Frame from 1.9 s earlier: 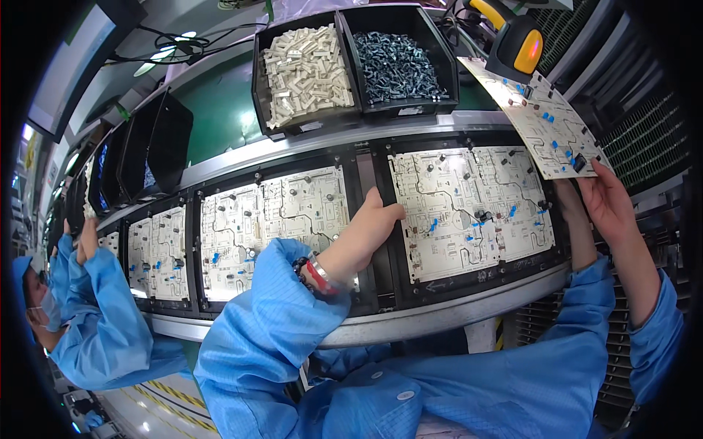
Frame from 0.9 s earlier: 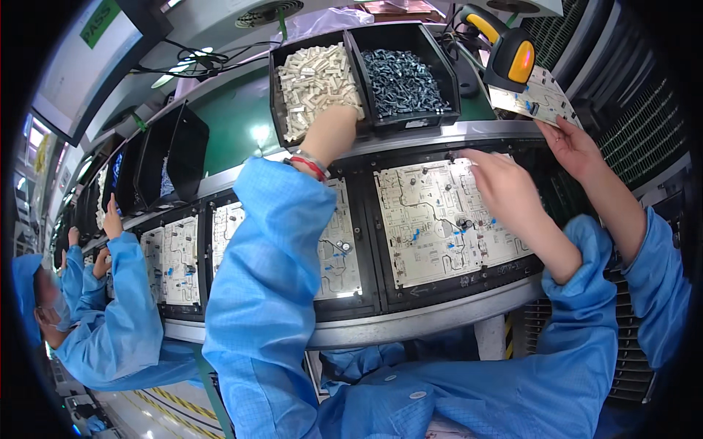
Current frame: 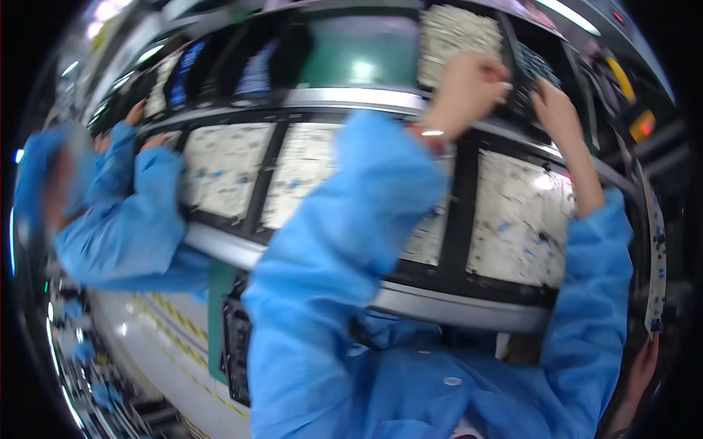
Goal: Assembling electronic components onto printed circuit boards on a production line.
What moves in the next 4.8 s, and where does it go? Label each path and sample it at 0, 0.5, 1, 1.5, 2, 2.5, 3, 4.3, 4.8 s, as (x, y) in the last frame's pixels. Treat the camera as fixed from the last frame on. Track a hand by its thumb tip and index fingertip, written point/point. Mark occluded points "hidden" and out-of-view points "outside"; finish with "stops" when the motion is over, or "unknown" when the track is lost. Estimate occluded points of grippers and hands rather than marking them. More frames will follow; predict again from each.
white plastic pin connector: (503, 86) (502, 189) (474, 183) (481, 186) hidden hidden hidden hidden hidden
left hand: (504, 91)/(504, 80) (489, 195)/(497, 187) (486, 198)/(488, 173) (487, 201)/(487, 179) (502, 223)/(522, 182) (524, 198)/(546, 170) (524, 216)/(543, 192) (528, 202)/(543, 192) (480, 91)/(477, 86)
right hand: (534, 91)/(537, 81) (522, 221)/(511, 213) (508, 258)/(507, 250) (508, 260)/(506, 251) (505, 217)/(502, 201) (544, 184)/(532, 155) (535, 119)/(538, 119) (564, 239)/(566, 233) (541, 264)/(545, 260)

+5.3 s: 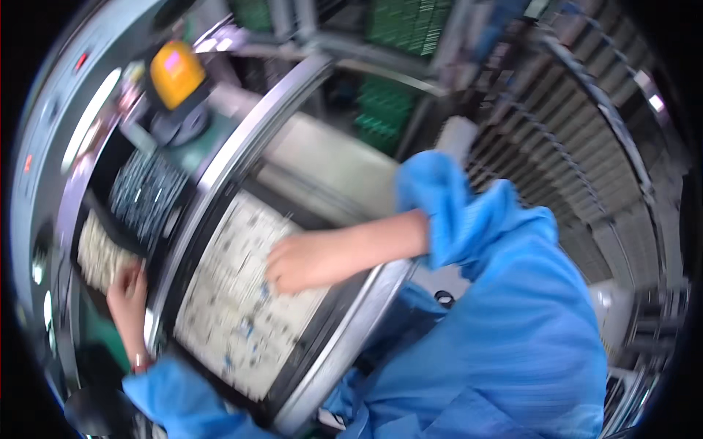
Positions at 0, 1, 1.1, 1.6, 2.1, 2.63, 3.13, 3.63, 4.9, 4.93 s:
white plastic pin connector: hidden hidden hidden (260, 249) (245, 239) (254, 241) (268, 235) (265, 233) hidden hidden
left hand: (139, 272)/(137, 267) (227, 285)/(227, 265) (248, 276)/(245, 258) (257, 259)/(253, 242) (249, 249)/(241, 238) (252, 248)/(244, 238) (270, 245)/(260, 229) (273, 247)/(255, 228) (192, 392)/(188, 377) (200, 415)/(197, 402)
right hand: (297, 293)/(295, 282) (285, 262)/(266, 256) (278, 225)/(261, 218) (274, 211)/(268, 208) (276, 220)/(269, 218) (268, 232)/(275, 224) (277, 228)/(280, 221) (272, 224)/(277, 221) (318, 438)/outside (321, 438)/(308, 436)

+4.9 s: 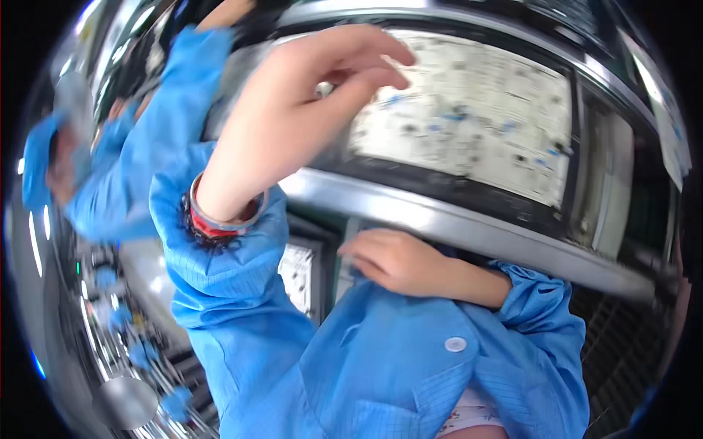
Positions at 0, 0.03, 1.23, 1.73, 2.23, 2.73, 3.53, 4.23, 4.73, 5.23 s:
black carrier tray with white circuit boards: (297, 274) (297, 274) (206, 337) (341, 203) (534, 203) (596, 176) (588, 175) (597, 163) stops
left hand: (385, 81)/(406, 69) (332, 107)/(352, 95) (107, 329)/(103, 312) (168, 213)/(174, 191) (441, 168)/(444, 127) (577, 147)/(575, 122) (571, 51)/outside outside (551, 39)/(553, 21) (556, 119)/(561, 109)
right hand: (354, 278)/(343, 263) (348, 276)/(338, 258) (353, 293)/(331, 290) (506, 228)/(503, 200) (630, 202)/(618, 198) (651, 189)/(652, 184) (652, 173)/(652, 170) (556, 21)/(551, 14) (568, 22)/(568, 21) (586, 35)/(581, 31)

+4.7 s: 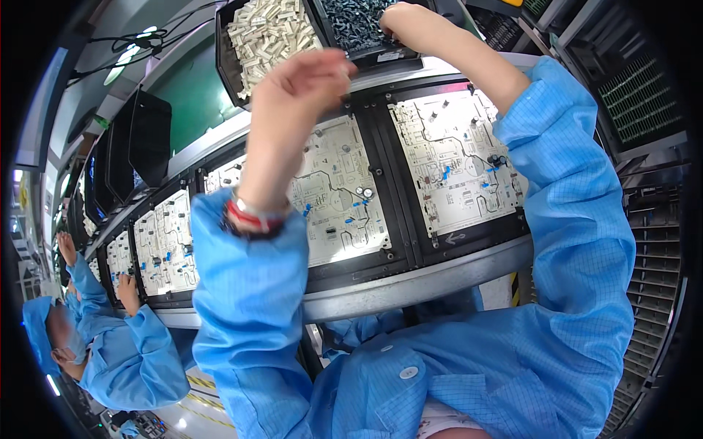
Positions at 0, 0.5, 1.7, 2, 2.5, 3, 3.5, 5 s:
white plastic pin connector: hidden (391, 166) (396, 149) (399, 147) (416, 146) hidden hidden hidden
bunch of small dark capacitors: hidden (395, 24) (476, 163) (485, 164) hidden hidden hidden hidden
left hand: (340, 84)/(339, 58) (383, 163)/(393, 144) (391, 156)/(399, 136) (391, 154)/(401, 134) (414, 150)/(419, 133) (475, 149)/(483, 121) (469, 146)/(477, 113) (314, 55)/(304, 55)
right hand: (390, 30)/(390, 29) (399, 36)/(395, 34) (458, 168)/(451, 160) (469, 172)/(461, 166) (474, 195)/(464, 190) (422, 24)/(422, 25) (394, 32)/(390, 28) (526, 172)/(524, 167)

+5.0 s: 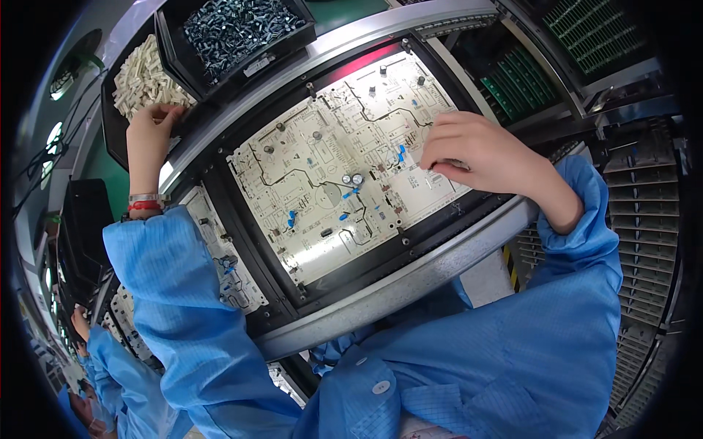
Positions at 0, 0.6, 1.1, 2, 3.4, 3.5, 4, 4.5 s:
black carrier tray with white circuit boards: (283, 381) (283, 381) (283, 381) (283, 381) (283, 381) (283, 381) (279, 402) (281, 401)
white plastic pin connector: hidden (145, 94) (267, 99) hidden hidden hidden hidden hidden
left hand: (178, 108)/(173, 110) (145, 99)/(148, 92) (259, 91)/(275, 78) (423, 120)/(422, 98) (244, 224)/(246, 209) (191, 299)/(189, 287) (240, 404)/(234, 402) (281, 373)/(267, 365)
right hand: (438, 165)/(431, 161) (439, 175)/(433, 172) (447, 122)/(441, 113) (448, 86)/(443, 80) (437, 306)/(435, 294) (366, 386)/(353, 379) (297, 371)/(284, 361) (300, 365)/(296, 356)

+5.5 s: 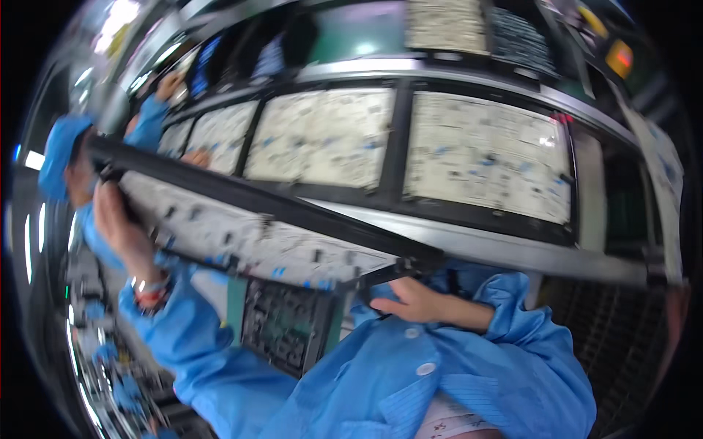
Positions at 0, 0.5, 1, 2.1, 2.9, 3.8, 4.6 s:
black carrier tray with white circuit boards: (258, 228) (498, 209) (581, 216) (607, 199) (606, 196) (595, 192) (595, 192)
left hand: (108, 196)/(108, 180) (381, 152)/(382, 130) (542, 168)/(546, 164) (585, 169)/(573, 165) (563, 222)/(571, 197) (448, 42)/(451, 35) (500, 65)/(506, 61)
right hand: (378, 301)/(368, 281) (596, 229)/(594, 215) (657, 160)/(650, 157) (653, 146)/(647, 147) (642, 121)/(637, 122) (522, 58)/(520, 44) (537, 66)/(535, 67)

